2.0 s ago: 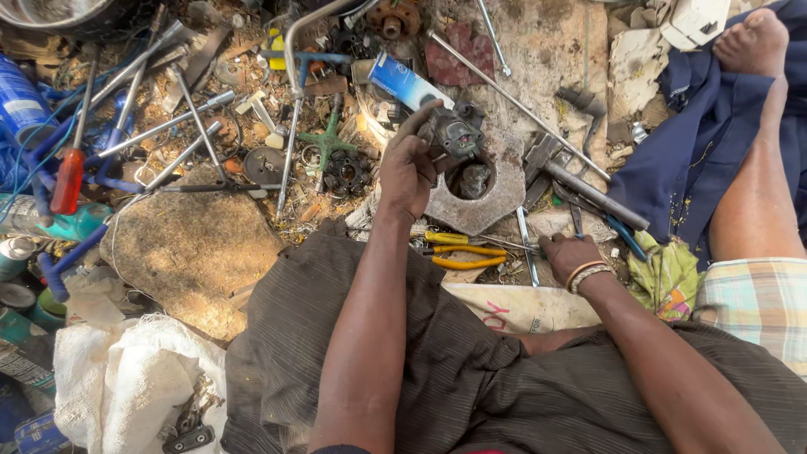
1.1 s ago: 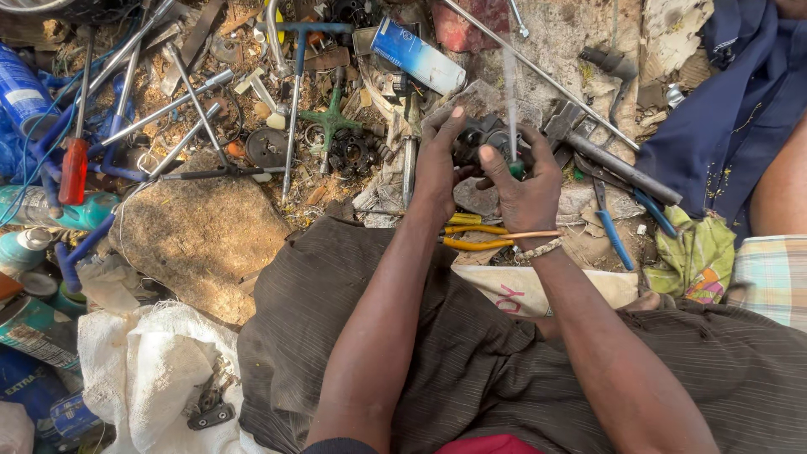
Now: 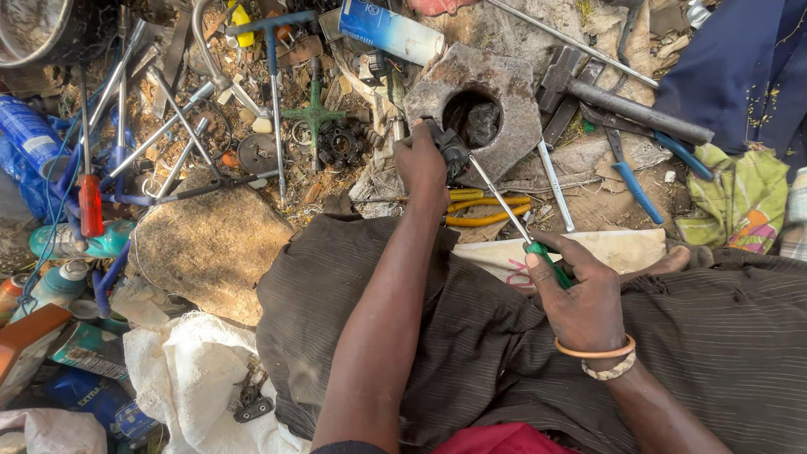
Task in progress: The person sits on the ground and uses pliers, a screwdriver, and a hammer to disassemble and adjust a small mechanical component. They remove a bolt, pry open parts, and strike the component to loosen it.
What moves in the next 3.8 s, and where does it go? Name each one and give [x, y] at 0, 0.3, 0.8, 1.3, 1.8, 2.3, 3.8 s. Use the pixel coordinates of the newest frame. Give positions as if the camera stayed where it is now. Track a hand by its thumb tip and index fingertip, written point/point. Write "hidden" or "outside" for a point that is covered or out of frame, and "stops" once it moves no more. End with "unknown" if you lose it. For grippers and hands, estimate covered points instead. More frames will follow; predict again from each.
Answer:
black mechanical component: [448, 148] [453, 149] [463, 145] [462, 146] [462, 148] [463, 153] [457, 150]
green-handled screwdriver: [520, 230] [510, 245] [513, 235] [511, 234] [515, 231] [512, 225] [517, 235]
left hand: [419, 121]/[422, 136] [427, 118]/[423, 118] [433, 118]/[427, 112] [431, 119]/[427, 112] [440, 119]/[426, 111] [443, 133]/[441, 115] [437, 136]/[445, 124]
right hand: [530, 258]/[531, 233] [518, 269]/[522, 247] [526, 259]/[531, 238] [521, 258]/[527, 237] [530, 258]/[539, 229] [535, 244]/[526, 244] [537, 240]/[521, 255]

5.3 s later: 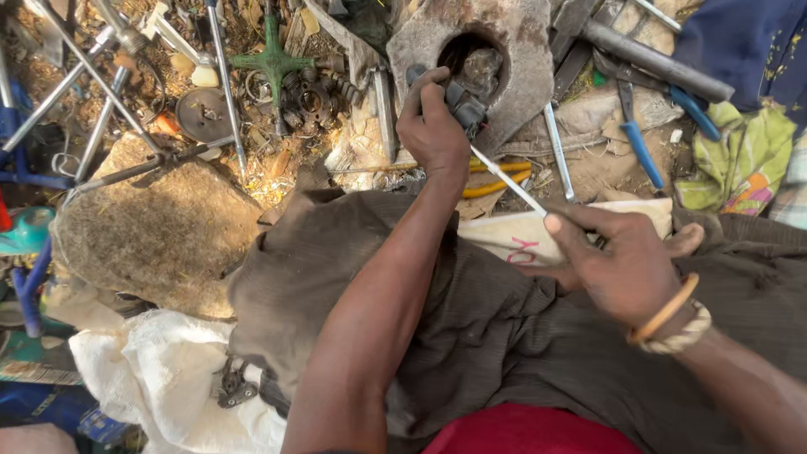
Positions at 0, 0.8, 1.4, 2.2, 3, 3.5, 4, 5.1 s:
black mechanical component: [459, 106] [408, 82] [401, 136] [436, 110] [411, 81] [412, 87] [410, 88] [365, 48]
green-handled screwdriver: [537, 207] [625, 185] stops
steel hammer: [641, 55] [610, 40] [584, 36] [565, 81] [667, 48] [673, 63] [605, 80] [516, 170]
left hand: [431, 88]/[444, 76] [420, 100]/[393, 63] [373, 135]/[385, 99] [447, 139]/[398, 97] [381, 102]/[382, 106] [367, 98]/[372, 98] [363, 97]/[368, 101] [353, 92]/[346, 85]
right hand: [547, 228]/[540, 217] [647, 90]/[655, 57] [600, 75]/[612, 42] [557, 108]/[568, 122] [568, 136]/[562, 126] [558, 145]/[561, 141] [540, 149]/[543, 148] [500, 162]/[500, 196]

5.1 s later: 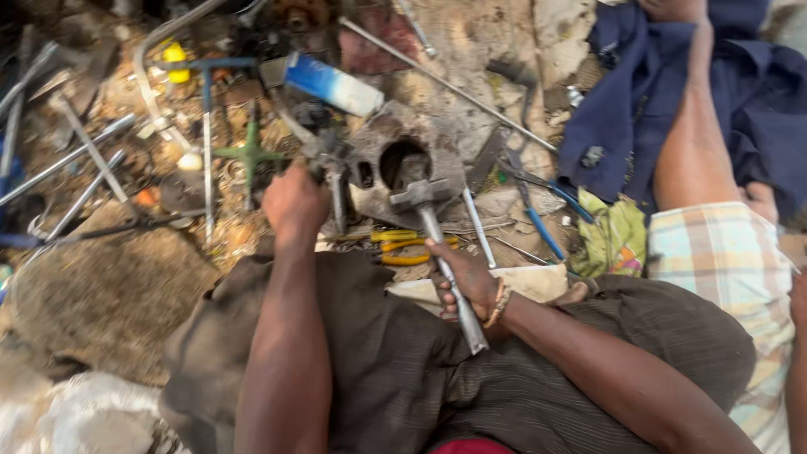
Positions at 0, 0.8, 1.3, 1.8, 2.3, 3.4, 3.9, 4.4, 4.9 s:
black mechanical component: [324, 154] [356, 140] [378, 128] [431, 185] [425, 204] [351, 162] [354, 155] [369, 166] [376, 165]
steel hammer: [436, 240] [420, 265] stops
yellow-handled pliers: [406, 251] [406, 251] [406, 251] [406, 251] [406, 251] [406, 251] [495, 246] [467, 270] [422, 275]
left hand: [312, 185]/[307, 180] [347, 166]/[341, 156] [373, 158]/[364, 136] [418, 194]/[418, 161] [407, 222]/[402, 190] [326, 131]/[340, 131] [326, 118]/[343, 130] [352, 126]/[362, 130] [362, 126]/[374, 132]

